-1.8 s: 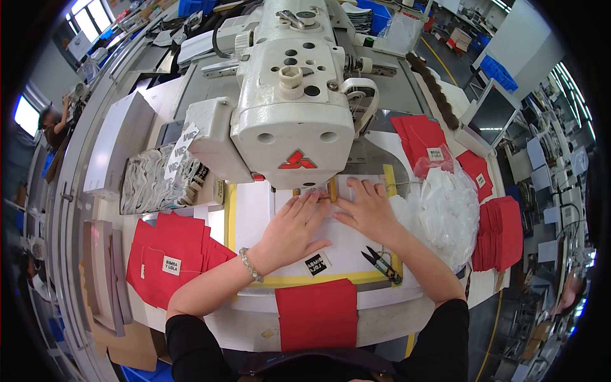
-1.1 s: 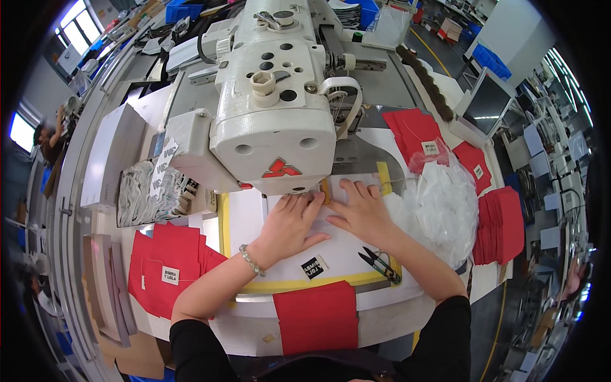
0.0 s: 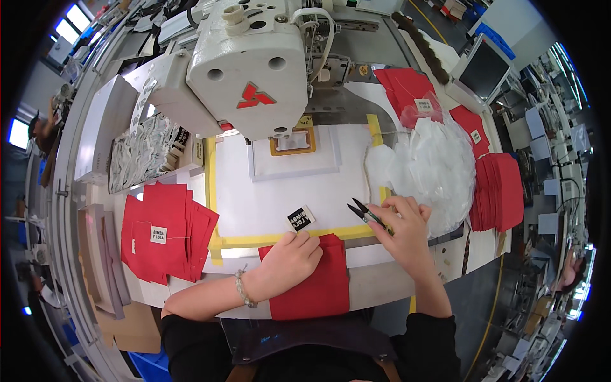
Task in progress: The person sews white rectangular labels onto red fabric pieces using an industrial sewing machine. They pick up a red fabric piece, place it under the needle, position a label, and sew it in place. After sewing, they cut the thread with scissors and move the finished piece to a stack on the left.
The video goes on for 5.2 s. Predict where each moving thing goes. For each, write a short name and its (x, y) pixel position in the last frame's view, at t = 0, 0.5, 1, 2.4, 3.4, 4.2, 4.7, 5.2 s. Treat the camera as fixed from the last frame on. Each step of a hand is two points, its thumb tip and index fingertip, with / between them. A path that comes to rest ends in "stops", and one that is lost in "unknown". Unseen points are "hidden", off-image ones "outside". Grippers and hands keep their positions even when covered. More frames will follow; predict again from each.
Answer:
red fabric piece: (307, 280) (316, 273) (361, 155) (290, 151) stops
left hand: (306, 261)/(309, 257) (305, 263)/(314, 255) (331, 197)/(339, 176) (266, 187)/(259, 172) (264, 187)/(260, 178) (262, 187)/(262, 178) (269, 195)/(271, 185) (292, 230)/(297, 206)
right hand: (372, 226)/(372, 209) (349, 284)/(339, 280) (376, 174)/(381, 141) (325, 178)/(318, 163) (332, 179)/(325, 161) (339, 187)/(333, 169) (340, 187)/(334, 169) (316, 224)/(319, 208)

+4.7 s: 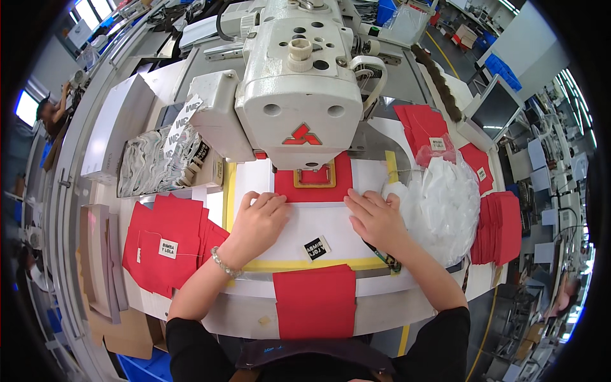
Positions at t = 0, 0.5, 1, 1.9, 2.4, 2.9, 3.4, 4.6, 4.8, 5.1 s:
white BIMBA Y LOLA label: (317, 248) (315, 247) (319, 252) (312, 181) stops
green and black thread snips: (385, 257) (380, 249) (376, 241) (381, 251) stops
left hand: (285, 220)/(288, 211) (306, 257)/(313, 235) (321, 244)/(329, 244) (297, 196)/(304, 191) (298, 197)/(305, 188) (303, 199)/(308, 185) (306, 208)/(306, 181) (303, 210)/(290, 167) (307, 209)/(290, 167) (308, 208)/(291, 167)
right hand: (354, 219)/(350, 201) (328, 252)/(333, 238) (354, 242)/(363, 233) (326, 190)/(321, 185) (324, 187)/(321, 182) (325, 185)/(322, 180) (331, 191)/(327, 181) (325, 201)/(311, 182) (327, 199)/(315, 182) (321, 195)/(312, 181)

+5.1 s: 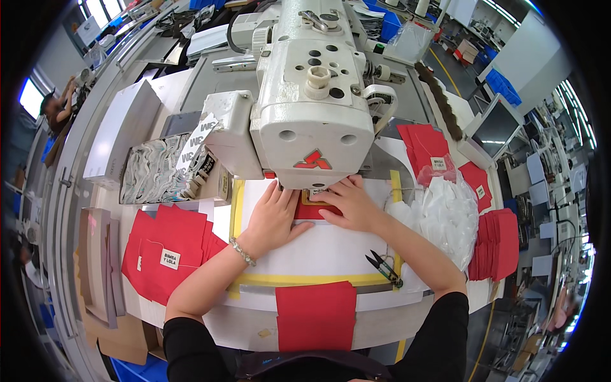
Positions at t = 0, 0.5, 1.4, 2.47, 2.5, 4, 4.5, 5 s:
red fabric piece: (316, 201) (316, 200) (317, 199) (311, 193) (310, 195) (302, 203) stops
left hand: (311, 225)/(296, 184) (311, 224)/(296, 184) (310, 220)/(297, 182) (305, 213)/(289, 179) (302, 215)/(285, 181) (297, 214)/(310, 199) (293, 211)/(302, 200) (292, 207)/(302, 199)

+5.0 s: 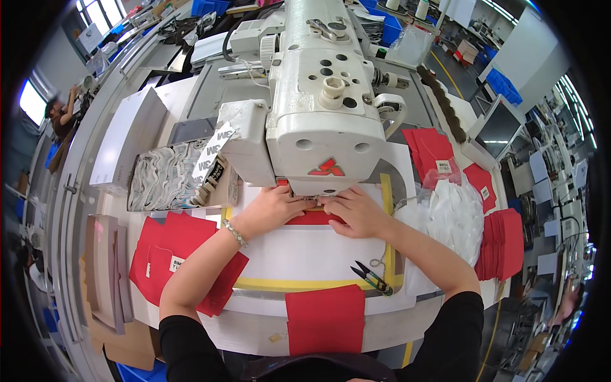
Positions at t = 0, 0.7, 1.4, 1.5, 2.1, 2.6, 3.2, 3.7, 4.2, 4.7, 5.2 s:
red fabric piece: (313, 209) (310, 201) (306, 197) (306, 197) (322, 200) (324, 197) (315, 233) (314, 232) (302, 239) (276, 261) (272, 257)
white BIMBA Y LOLA label: (316, 202) (312, 196) (318, 197) (319, 197) (324, 197) (325, 197) (317, 248) (315, 246) (310, 248) (290, 268) (282, 268)
green and black thread snips: (372, 278) (372, 278) (372, 278) (372, 278) (372, 278) (372, 278) (382, 278) (388, 277) (393, 264) (328, 232) (320, 229)
left hand: (301, 213)/(311, 205) (296, 207)/(305, 196) (283, 206)/(290, 194) (279, 208)/(282, 194) (291, 222)/(297, 212) (300, 221)/(298, 219) (284, 276)/(291, 266) (273, 270)/(282, 260) (283, 278)/(291, 275) (278, 308)/(289, 301) (264, 291)/(273, 285)
right hand: (332, 221)/(330, 213) (337, 209)/(334, 205) (332, 207)/(334, 198) (335, 208)/(333, 199) (357, 219)/(355, 216) (357, 213)/(357, 210) (358, 267)/(354, 262) (384, 285)/(392, 274) (386, 265)/(391, 258) (332, 235)/(323, 222) (326, 233)/(318, 223)

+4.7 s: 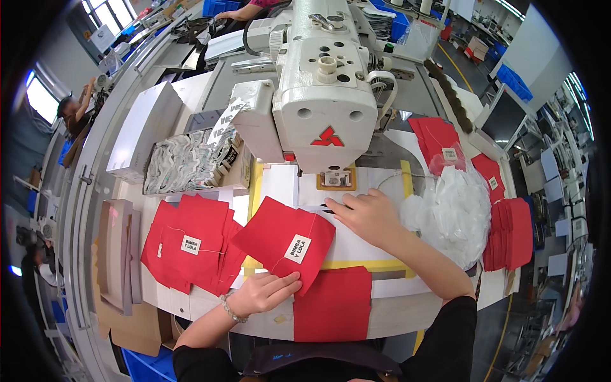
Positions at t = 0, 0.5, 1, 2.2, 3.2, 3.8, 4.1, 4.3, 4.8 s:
red fabric piece: (284, 242) (281, 236) (235, 202) (189, 237) stops
white BIMBA Y LOLA label: (298, 248) (290, 246) (240, 205) (193, 249) stops
green and black thread snips: (334, 210) (328, 209) (368, 220) (363, 250) stops
thin translucent white backing piece: hidden hidden hidden (441, 244) (364, 222) (349, 214) (344, 203) (341, 197) (335, 189)
left hand: (285, 289)/(296, 281) (272, 269)/(280, 263) (197, 212)/(206, 209) (268, 232)/(262, 225) (353, 240)/(358, 203) (337, 225)/(344, 215) (333, 232)/(342, 210) (333, 234)/(340, 205) (332, 227)/(329, 190)
right hand: (339, 217)/(331, 204) (334, 216)/(326, 205) (362, 225)/(361, 208) (436, 245)/(438, 237) (359, 235)/(363, 227) (355, 214)/(355, 211) (352, 222)/(351, 210) (348, 224)/(347, 205) (343, 218)/(342, 194)

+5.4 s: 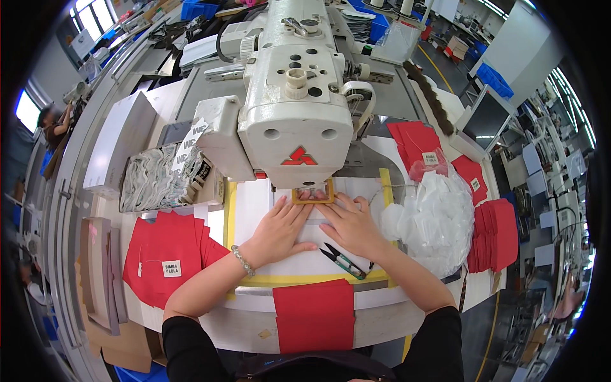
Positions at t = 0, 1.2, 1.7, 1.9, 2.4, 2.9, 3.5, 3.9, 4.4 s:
red fabric piece: (314, 316) (314, 316) (314, 316) (314, 316) (317, 318) (318, 318) (321, 326) (358, 259) (366, 230)
green and black thread snips: (344, 262) (344, 262) (343, 258) (367, 254) (384, 245) (386, 249) (386, 249) (386, 249) hidden
left hand: (315, 247)/(309, 200) (315, 260)/(329, 211) (314, 259)/(323, 215) (309, 280)/(319, 255) (311, 300)/(313, 298) (314, 300)/(315, 296) (302, 315)/(314, 316) (349, 276)/(362, 256) (325, 251)/(333, 244)
right hand: (322, 227)/(319, 203) (331, 234)/(330, 209) (346, 271)/(348, 263) (367, 261)/(367, 258) (378, 267)/(378, 266) (356, 306)/(357, 300) (347, 330)/(361, 313) (375, 277)/(376, 252) (378, 264)/(392, 216)

